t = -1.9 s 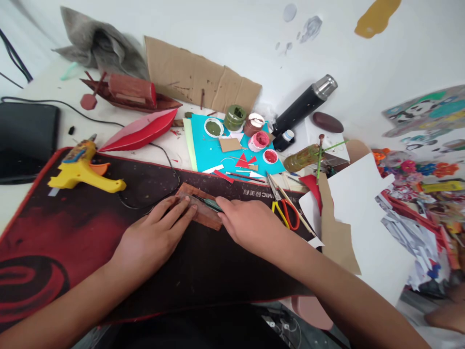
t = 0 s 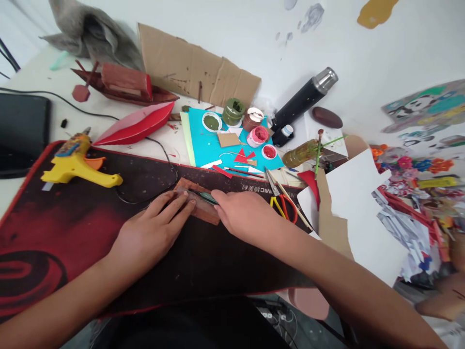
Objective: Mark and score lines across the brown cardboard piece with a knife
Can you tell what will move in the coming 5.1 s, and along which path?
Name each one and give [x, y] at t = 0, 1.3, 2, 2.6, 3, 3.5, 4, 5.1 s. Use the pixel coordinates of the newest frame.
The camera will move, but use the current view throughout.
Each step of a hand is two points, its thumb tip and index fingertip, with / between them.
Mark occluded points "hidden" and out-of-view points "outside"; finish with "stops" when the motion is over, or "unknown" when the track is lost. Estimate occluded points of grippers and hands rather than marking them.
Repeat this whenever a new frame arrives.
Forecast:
small ruler: [201, 204] [201, 204] [202, 204] [202, 204] [201, 204] [201, 207] [199, 207] [202, 233]
green and black utility knife: [211, 198] [214, 199] [212, 198] [213, 199] [210, 198] [232, 202] [230, 208] [226, 220]
left hand: [176, 219]/[193, 202] [177, 218]/[193, 202] [177, 219]/[193, 202] [178, 218]/[193, 202] [178, 218]/[194, 201] [178, 219]/[193, 209] [186, 211]/[191, 178] [195, 243]/[198, 223]
right hand: [221, 205]/[217, 201] [223, 206]/[220, 202] [224, 205]/[220, 202] [225, 207]/[222, 203] [227, 205]/[220, 203] [230, 215]/[228, 202] [231, 220]/[233, 208] [231, 234]/[233, 226]

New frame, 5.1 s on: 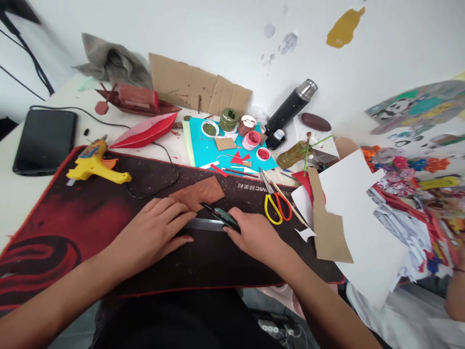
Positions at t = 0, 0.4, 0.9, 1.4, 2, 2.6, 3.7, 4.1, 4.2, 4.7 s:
reddish-brown cardboard piece: [196, 196] [193, 204] [194, 192] [197, 195] [205, 189] [207, 185] stops
small ruler: [200, 224] [222, 218] stops
green and black utility knife: [224, 216] [225, 217] [224, 212] [225, 211] [233, 206] [234, 208] [231, 207] stops
left hand: [193, 233]/[197, 216] [178, 227]/[182, 213] [185, 214]/[182, 204] [187, 218]/[194, 191] [204, 210]/[205, 182] [209, 201]/[205, 178] stops
right hand: [228, 228]/[230, 222] [224, 229]/[223, 221] [223, 221]/[217, 213] [223, 221]/[216, 209] [232, 215]/[226, 200] [234, 216]/[227, 201] [232, 215]/[224, 201] [232, 214]/[226, 201] stops

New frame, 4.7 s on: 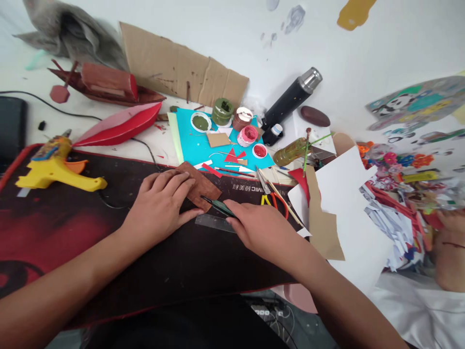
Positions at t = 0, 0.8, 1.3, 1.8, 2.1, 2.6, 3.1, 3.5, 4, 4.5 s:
green and black utility knife: [223, 208] [221, 208] [220, 206] [220, 207] [220, 207] [220, 209] [219, 208] [217, 209] [218, 209] [233, 214]

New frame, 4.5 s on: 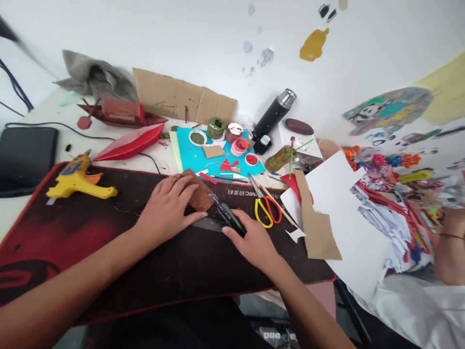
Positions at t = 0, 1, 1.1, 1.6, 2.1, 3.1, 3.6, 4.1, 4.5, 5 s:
reddish-brown cardboard piece: [198, 192] [190, 191] [190, 191] [190, 192] [187, 194] [187, 190] stops
small ruler: [209, 225] [203, 236] [202, 234] [206, 237] [197, 212] [198, 213] [198, 203] stops
green and black utility knife: [229, 216] [223, 227] [223, 227] [224, 223] [213, 202] [219, 209] [220, 204] [220, 208] stops
left hand: [203, 210]/[198, 185] [193, 236]/[189, 233] [190, 234]/[187, 233] [189, 213]/[188, 188] [174, 215]/[181, 198] [173, 219]/[187, 212] [172, 209]/[184, 204] [165, 211]/[179, 207] [165, 221]/[182, 209] [165, 222]/[184, 207]
right hand: [224, 227]/[224, 214] [222, 239]/[222, 231] [222, 239]/[222, 231] [224, 233]/[226, 229] [212, 213]/[216, 210] [218, 219]/[220, 210] [218, 213]/[219, 201] [218, 218]/[217, 206] [220, 220]/[219, 208] [220, 220]/[220, 209]

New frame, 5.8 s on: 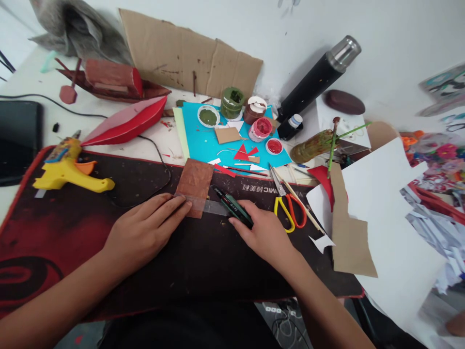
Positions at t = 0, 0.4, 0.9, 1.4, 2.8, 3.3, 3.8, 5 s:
green and black utility knife: [235, 208] [235, 209] [236, 210] [236, 210] [238, 208] [220, 205] [218, 202] [213, 200]
right hand: [234, 219]/[232, 206] [233, 220]/[232, 207] [233, 220]/[232, 207] [233, 219]/[232, 206] [234, 221]/[233, 206] [222, 217]/[216, 201] [220, 213]/[217, 202] [221, 210]/[221, 203]

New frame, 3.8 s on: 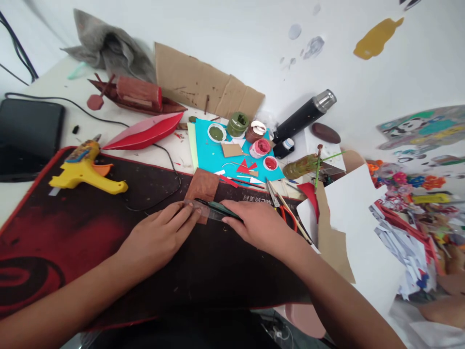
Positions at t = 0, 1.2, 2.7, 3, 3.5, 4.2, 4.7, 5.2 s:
right hand: [224, 219]/[221, 209] [226, 216]/[225, 210] [230, 214]/[226, 211] [225, 213]/[224, 209] [228, 215]/[226, 211] stops

